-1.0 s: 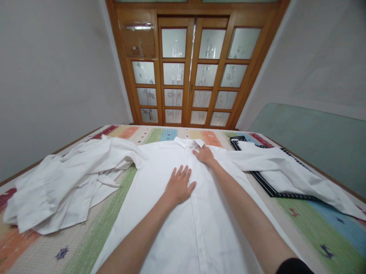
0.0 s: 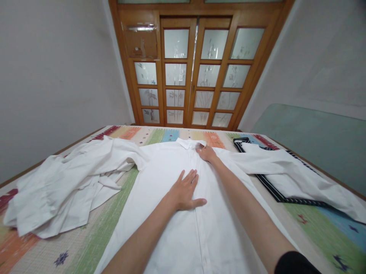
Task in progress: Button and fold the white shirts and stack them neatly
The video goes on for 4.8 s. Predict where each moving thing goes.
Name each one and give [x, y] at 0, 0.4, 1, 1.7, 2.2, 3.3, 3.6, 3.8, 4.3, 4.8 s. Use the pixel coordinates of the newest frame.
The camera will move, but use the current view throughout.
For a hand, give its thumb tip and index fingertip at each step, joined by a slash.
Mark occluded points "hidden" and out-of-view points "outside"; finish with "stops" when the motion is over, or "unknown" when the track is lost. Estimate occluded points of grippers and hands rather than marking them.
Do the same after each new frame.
left hand: [207, 202]/[199, 177] [205, 196]/[200, 176] [205, 195]/[200, 175] [203, 191]/[201, 176] [203, 190]/[200, 175] unknown
right hand: [197, 149]/[199, 146] [198, 150]/[199, 145] [195, 150]/[196, 147] [190, 153]/[193, 143] [188, 150]/[190, 147] [191, 145]/[190, 144] [190, 142]/[190, 142] [191, 142]/[190, 141] [189, 151]/[187, 148] [189, 153]/[189, 147]

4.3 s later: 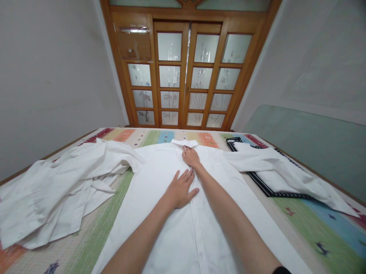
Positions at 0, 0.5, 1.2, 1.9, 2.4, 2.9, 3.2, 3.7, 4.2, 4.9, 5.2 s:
white button-up shirt: [192, 202] [192, 203] [191, 202] [188, 203] [188, 199] [187, 195] [186, 191] [185, 188] [185, 190] [187, 191] [188, 192]
left hand: [199, 190]/[196, 175] [198, 189]/[196, 175] [195, 186]/[194, 174] [184, 174]/[180, 165] [179, 156]/[179, 150] [180, 152]/[177, 147] [174, 148]/[174, 150] [173, 146]/[175, 147] [176, 146]/[175, 146] [184, 147]/[185, 148] [183, 147]/[186, 147]
right hand: [184, 152]/[182, 149] [184, 154]/[184, 148] [182, 155]/[181, 149] [185, 155]/[184, 153] [185, 155]/[185, 155] [183, 153]/[184, 152] [185, 148]/[185, 150] [182, 148]/[185, 148] [185, 146]/[186, 148] stops

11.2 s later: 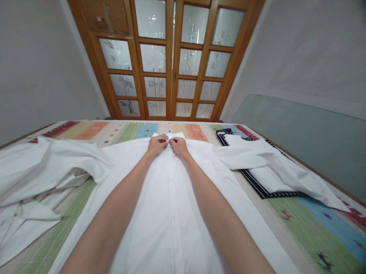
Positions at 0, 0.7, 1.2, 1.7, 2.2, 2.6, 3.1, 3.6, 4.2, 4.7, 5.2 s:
left hand: [168, 143]/[169, 142] [167, 144]/[168, 144] [168, 144]/[168, 148] [168, 144]/[168, 146] [167, 141]/[168, 144] [166, 141]/[168, 145] [166, 141]/[167, 143] [166, 141]/[167, 144] [162, 143]/[163, 145] [159, 143]/[158, 140] [158, 144]/[155, 137]
right hand: [171, 142]/[167, 143] [171, 142]/[167, 143] [171, 142]/[167, 143] [172, 142]/[167, 143] [169, 141]/[168, 143] [171, 142]/[168, 142] [169, 143]/[169, 142] [169, 144]/[168, 143] [171, 143]/[172, 141] [178, 140]/[178, 136] [175, 143]/[180, 137]

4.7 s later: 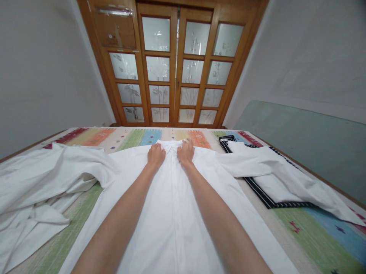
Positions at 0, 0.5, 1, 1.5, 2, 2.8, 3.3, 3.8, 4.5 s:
white button-up shirt: [175, 204] [175, 202] [172, 205] [177, 220] [177, 220] [175, 216] [176, 216] [176, 216] [176, 210]
left hand: [163, 149]/[162, 146] [162, 150]/[159, 144] [164, 159]/[159, 153] [163, 166]/[160, 158] unknown
right hand: [182, 147]/[181, 142] [178, 149]/[183, 143] [176, 151]/[183, 144] [175, 167]/[176, 157] [170, 179]/[170, 166] [167, 162]/[168, 156] [167, 163]/[167, 157] [171, 163]/[174, 160] [169, 161]/[172, 150]

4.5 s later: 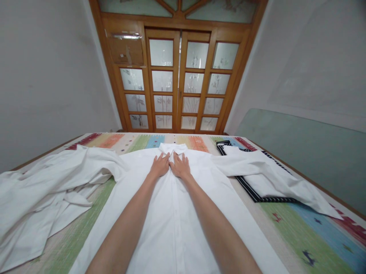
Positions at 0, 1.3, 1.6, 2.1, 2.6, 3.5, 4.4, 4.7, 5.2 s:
left hand: [167, 161]/[170, 154] [166, 160]/[167, 154] [167, 164]/[168, 157] [164, 167]/[172, 163] stops
right hand: [170, 162]/[174, 153] [171, 163]/[173, 163] [171, 164]/[174, 164] [170, 165]/[174, 164] [174, 162]/[176, 163] [176, 164]/[176, 160] [177, 161]/[175, 163] stops

